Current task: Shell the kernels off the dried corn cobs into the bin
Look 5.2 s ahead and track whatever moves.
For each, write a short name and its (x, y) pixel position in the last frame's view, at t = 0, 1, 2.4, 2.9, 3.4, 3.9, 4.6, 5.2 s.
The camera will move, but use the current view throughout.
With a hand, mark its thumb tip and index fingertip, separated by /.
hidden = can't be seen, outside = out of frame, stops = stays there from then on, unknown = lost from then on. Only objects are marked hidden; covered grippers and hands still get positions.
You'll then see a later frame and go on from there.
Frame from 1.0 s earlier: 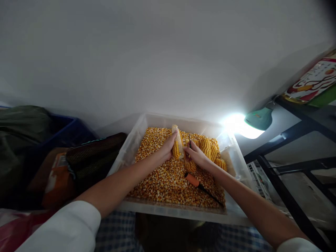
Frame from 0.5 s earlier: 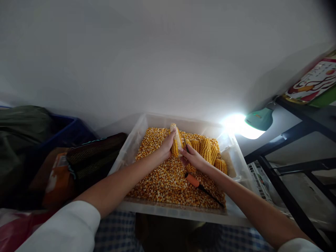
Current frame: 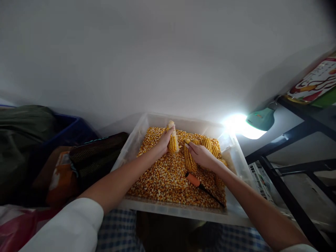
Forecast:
partly shelled corn cob: (173, 137) (172, 139) hidden (177, 147) (177, 147) (176, 146) (179, 148) (174, 141)
thin green-handled pick tool: (187, 145) hidden hidden hidden hidden (187, 158) (186, 160) (190, 152)
right hand: (188, 147)/(189, 151) (185, 154)/(187, 157) (182, 164)/(185, 166) (183, 160)/(188, 163) (183, 159)/(188, 163) (181, 158)/(186, 161) (180, 163)/(185, 166) (187, 152)/(187, 157)

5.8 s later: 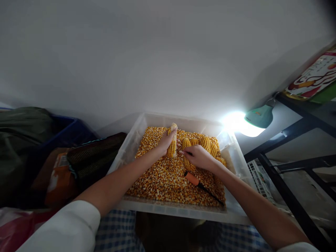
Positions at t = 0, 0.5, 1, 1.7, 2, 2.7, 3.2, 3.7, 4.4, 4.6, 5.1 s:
partly shelled corn cob: (173, 141) (175, 147) (175, 145) (175, 142) (174, 142) (181, 149) (173, 145) (175, 145) (174, 142) (174, 143) (178, 151)
thin green-handled pick tool: (188, 153) (185, 159) (185, 159) (185, 156) (185, 156) (185, 162) (184, 156) (186, 156) (186, 154) (187, 154) (185, 162)
left hand: (177, 129)/(177, 134) (182, 136)/(179, 137) unknown
right hand: (184, 153)/(186, 159) (181, 158)/(186, 165) (182, 158)/(185, 165) (181, 156)/(185, 161) (181, 156)/(185, 162) (182, 162)/(184, 167) (181, 156)/(184, 160) (181, 158)/(184, 163) (182, 154)/(184, 159) (182, 155)/(184, 160) (180, 163)/(183, 166)

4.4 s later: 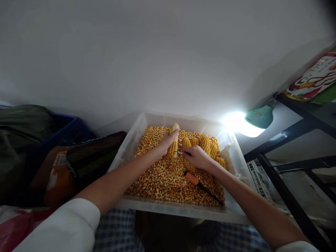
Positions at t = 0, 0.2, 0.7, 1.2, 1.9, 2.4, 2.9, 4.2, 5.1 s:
partly shelled corn cob: (174, 141) (174, 142) (178, 150) (176, 147) (172, 141) stops
thin green-handled pick tool: (186, 153) (187, 154) (185, 161) (184, 158) (188, 150) (187, 151) (186, 156) (189, 150) (189, 150)
left hand: (179, 129)/(179, 134) (180, 131)/(179, 135) (186, 143)/(183, 143) (184, 138)/(181, 140) (174, 128)/(177, 134) (177, 129)/(177, 133) (180, 133)/(178, 135) (179, 130)/(179, 133) (179, 130)/(179, 132)
right hand: (182, 154)/(184, 159) (182, 155)/(184, 159) (180, 162)/(183, 165) (181, 159)/(183, 163) (183, 150)/(185, 156) (183, 151)/(186, 157) (180, 154)/(184, 161) (184, 150)/(187, 156) (185, 150)/(188, 156)

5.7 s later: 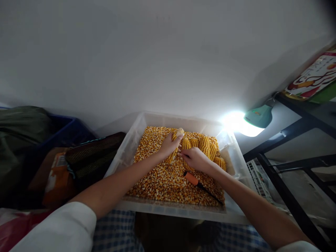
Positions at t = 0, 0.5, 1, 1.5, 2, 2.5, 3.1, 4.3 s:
partly shelled corn cob: (175, 145) (178, 146) (175, 143) (174, 143) (175, 146) (183, 148) (176, 143) (177, 145)
thin green-handled pick tool: (186, 155) (187, 155) (188, 150) (188, 150) (187, 153) (188, 157) (190, 142) (189, 144)
left hand: (182, 136)/(179, 137) (186, 138)/(184, 141) (178, 129)/(180, 134) (178, 129)/(180, 135) (179, 133)/(181, 139) (188, 147)/(185, 148) (179, 131)/(182, 135) (180, 133)/(185, 137)
right hand: (182, 155)/(184, 161) (183, 157)/(186, 161) (184, 150)/(187, 156) (184, 150)/(186, 155) (181, 153)/(183, 159) (183, 158)/(184, 163) (184, 145)/(190, 149) (181, 149)/(185, 149)

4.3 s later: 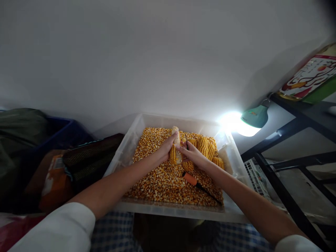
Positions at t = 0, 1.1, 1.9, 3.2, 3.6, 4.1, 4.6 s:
thin green-handled pick tool: (187, 144) (188, 143) (185, 147) (186, 141) (186, 151) (185, 155) (185, 155)
left hand: (178, 134)/(183, 138) (175, 130)/(181, 136) (173, 130)/(179, 136) (168, 125)/(178, 134) (170, 125)/(176, 132) (177, 131)/(179, 138) (178, 132)/(180, 140)
right hand: (178, 149)/(183, 149) (181, 146)/(183, 147) (175, 155)/(182, 149) (185, 142)/(187, 150) (181, 150)/(183, 155) (180, 155)/(181, 158) (180, 154)/(182, 157)

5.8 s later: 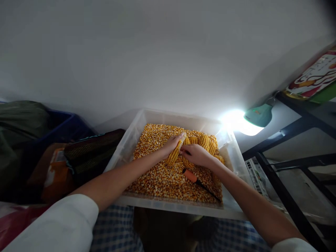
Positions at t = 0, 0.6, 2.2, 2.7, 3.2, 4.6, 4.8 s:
partly shelled corn cob: (176, 150) (178, 152) (170, 140) (169, 139) (167, 139) (165, 137) (165, 136)
thin green-handled pick tool: (186, 152) hidden (181, 172) (186, 178) (187, 180) (187, 185) (179, 185)
left hand: (183, 135)/(185, 139) (186, 139)/(188, 144) (169, 125)/(175, 129) (166, 124)/(172, 129) (164, 125)/(171, 130) (163, 123)/(169, 127) (162, 123)/(168, 127)
right hand: (183, 153)/(182, 154) (184, 157)/(186, 160) (180, 164)/(180, 163) (180, 171)/(180, 169) (179, 173)/(184, 169) (177, 179)/(177, 178) (172, 175)/(172, 178)

